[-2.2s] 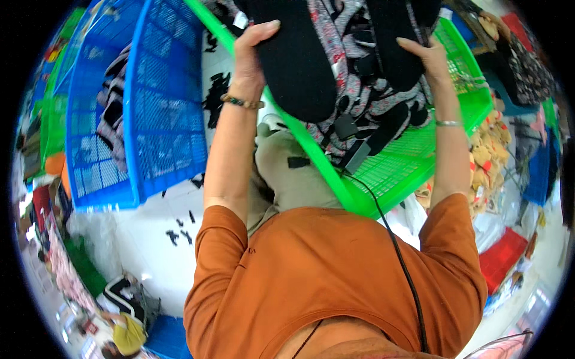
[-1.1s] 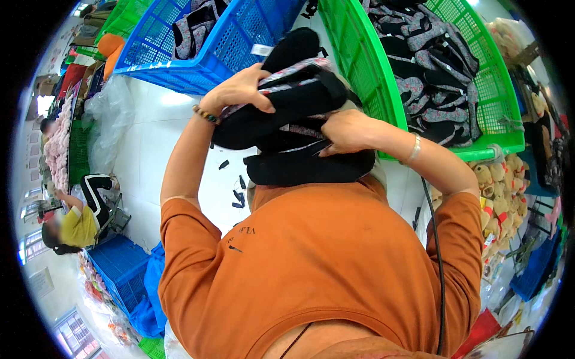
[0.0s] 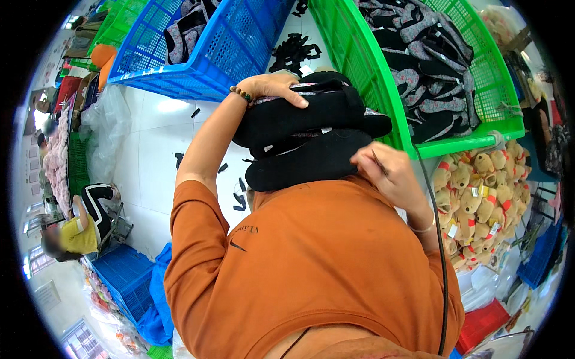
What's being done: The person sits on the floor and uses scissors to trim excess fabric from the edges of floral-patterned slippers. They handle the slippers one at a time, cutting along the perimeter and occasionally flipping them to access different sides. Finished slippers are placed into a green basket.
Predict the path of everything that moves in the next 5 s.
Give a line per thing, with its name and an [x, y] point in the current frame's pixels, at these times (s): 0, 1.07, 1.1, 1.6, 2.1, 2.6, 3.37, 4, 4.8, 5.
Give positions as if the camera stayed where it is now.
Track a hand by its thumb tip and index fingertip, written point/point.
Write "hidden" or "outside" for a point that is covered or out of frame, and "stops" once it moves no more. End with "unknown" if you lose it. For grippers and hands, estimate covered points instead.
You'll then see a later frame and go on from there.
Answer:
floral slipper with black sole: [299, 115] [280, 118] [280, 116] [268, 127] [249, 94] [213, 105] [269, 110] [256, 118] [274, 133] [274, 129]
floral slipper with black sole: [319, 83] [298, 122] stops
small thread snips: [379, 163] [371, 99] [374, 95] [351, 93] [334, 106] [316, 120] [409, 279] [288, 135] [312, 125] [308, 127]
black fabric strip: hidden hidden hidden hidden [314, 53] [253, 129] [296, 142] hidden hidden hidden
left hand: [304, 105]/[300, 96] [259, 128]/[259, 111] [254, 128]/[254, 112] [238, 139]/[238, 123] [207, 123]/[211, 106] [223, 116]/[216, 98] [273, 117]/[267, 102] [263, 151]/[268, 140] [284, 189]/[282, 166] [294, 180]/[292, 165]
right hand: [360, 162]/[361, 159] [348, 99]/[349, 93] [353, 96]/[352, 91] [322, 104]/[326, 86] [294, 133]/[292, 121] [287, 137]/[288, 125] outside [284, 133]/[268, 126] [317, 128]/[304, 123] [317, 129]/[302, 124]

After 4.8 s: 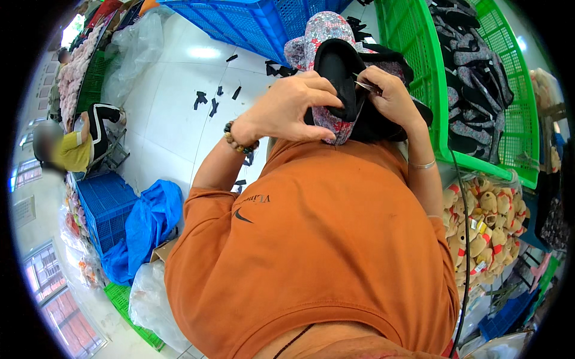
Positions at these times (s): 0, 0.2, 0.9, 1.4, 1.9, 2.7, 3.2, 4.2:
floral slipper with black sole: [334, 76] [335, 74] [331, 73] [307, 80] [280, 141] [301, 135] stops
small thread snips: [368, 86] [364, 87] [409, 87] [376, 112] [352, 110] [350, 105] [341, 109] [344, 106]
black fabric strip: hidden hidden [336, 153] [267, 101] [305, 81] [308, 70] [326, 73] [333, 73]
left hand: [329, 131]/[337, 107] [341, 127]/[344, 111] [333, 132]/[346, 128] [292, 83]/[299, 78] [310, 100]/[314, 110] [316, 86]/[321, 89] [328, 77]/[334, 89] [336, 80]/[337, 91]
right hand: [372, 92]/[363, 81] [371, 93]/[361, 81] [393, 87]/[384, 91] [369, 115]/[375, 120] [352, 123]/[360, 119] [353, 116]/[364, 109] [343, 118]/[352, 107] [351, 108]/[364, 107]

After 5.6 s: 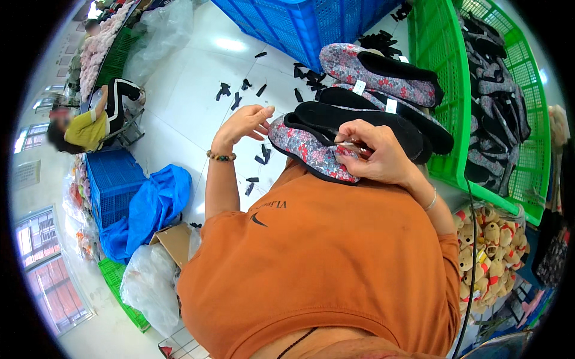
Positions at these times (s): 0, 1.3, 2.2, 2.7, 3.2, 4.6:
floral slipper with black sole: [313, 151] [322, 97] [308, 104] [306, 105] stops
small thread snips: [352, 148] [386, 89] [434, 69] [373, 84] [380, 79] [370, 80]
left hand: [269, 107]/[268, 117] [312, 103]/[320, 73] [297, 87]/[324, 87] [300, 84]/[325, 89] [306, 83]/[327, 84] [302, 88]/[321, 89]
right hand: [342, 159]/[343, 140] [386, 105]/[397, 98] [414, 62]/[416, 70] [372, 91]/[385, 89] [375, 90]/[390, 89] [366, 91]/[382, 93]

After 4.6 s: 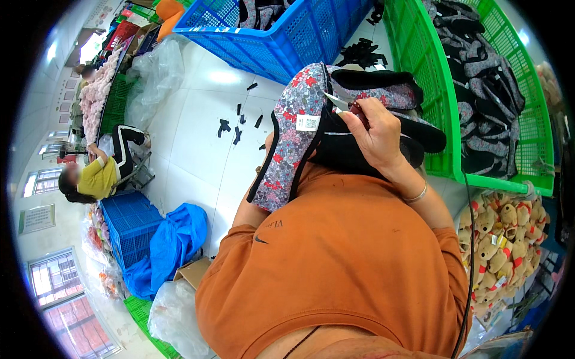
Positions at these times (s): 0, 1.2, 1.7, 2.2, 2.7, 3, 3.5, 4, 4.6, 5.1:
floral slipper with black sole: [292, 135] [292, 133] [297, 136] [299, 136] [300, 134] [307, 124] [331, 132] [327, 143] [326, 149] [335, 133]
small thread snips: [341, 103] [405, 73] [350, 90] [365, 87] [368, 78] [373, 81] [412, 78] [402, 88] [395, 110] [446, 83]
left hand: [287, 120]/[307, 116] [285, 130]/[298, 118] [288, 128]/[307, 114] [293, 131]/[307, 110] [287, 129]/[306, 111] [303, 132]/[296, 90] [292, 173]/[309, 133] [292, 179]/[313, 132] [305, 180]/[316, 129] [305, 174]/[310, 120]
right hand: [339, 115]/[356, 113] [384, 79]/[385, 85] [338, 99]/[347, 81] [361, 99]/[375, 98] [371, 86]/[375, 96] [356, 100]/[361, 80] [390, 90]/[387, 75] [376, 105]/[372, 85] [374, 118]/[372, 96] [421, 89]/[418, 89]

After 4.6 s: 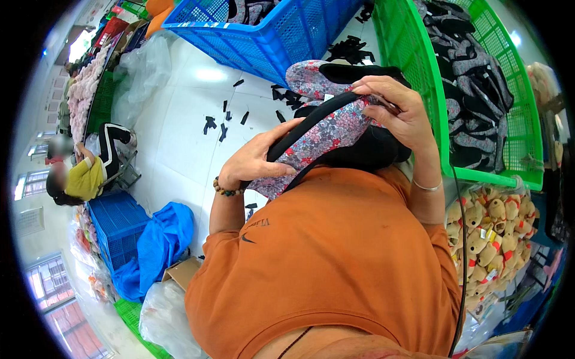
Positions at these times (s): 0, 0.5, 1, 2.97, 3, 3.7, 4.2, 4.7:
floral slipper with black sole: [314, 142] [323, 125] [308, 104] [300, 94] [298, 92] [319, 104] [307, 121] [302, 161]
small thread snips: [385, 102] [435, 77] [400, 103] [335, 104] [333, 105] [346, 111] [348, 115] [344, 131]
left hand: [293, 173]/[303, 122] [293, 167]/[298, 113] [289, 152]/[282, 100] [281, 94]/[301, 86] [279, 93]/[298, 84] [312, 139]/[324, 114] [311, 146]/[316, 133] [312, 156]/[318, 147]
right hand: [363, 111]/[361, 88] [410, 82]/[407, 82] [389, 113]/[389, 108] [323, 123]/[331, 127] [324, 124]/[332, 129] [336, 128]/[331, 128] [339, 133]/[339, 136] [346, 145]/[358, 131]

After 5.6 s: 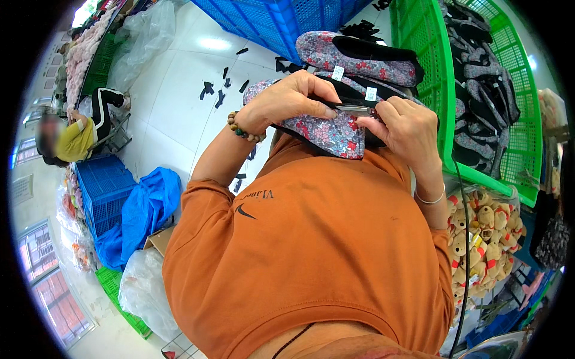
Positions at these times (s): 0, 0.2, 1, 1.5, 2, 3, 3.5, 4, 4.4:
floral slipper with black sole: [314, 126] [316, 127] [298, 105] [308, 77] [321, 65] [316, 86] [313, 78] [315, 77] [353, 62]
small thread snips: [358, 110] [385, 88] [358, 107] [378, 83] [380, 84] [369, 97] [380, 78] [379, 91] [383, 92]
left hand: [331, 119]/[339, 113] [331, 119]/[339, 114] [315, 132]/[323, 120] [312, 98]/[311, 99] [318, 88]/[317, 85] [343, 116]/[339, 100] [343, 105]/[336, 92] [340, 107]/[349, 89] [327, 65]/[355, 55]
right hand: [361, 120]/[387, 116] [379, 99]/[400, 106] [349, 125]/[344, 105] [346, 93]/[360, 87] [352, 85]/[365, 78] [353, 97]/[353, 88] [358, 92]/[371, 94] [359, 91]/[370, 91] [363, 90]/[375, 80]

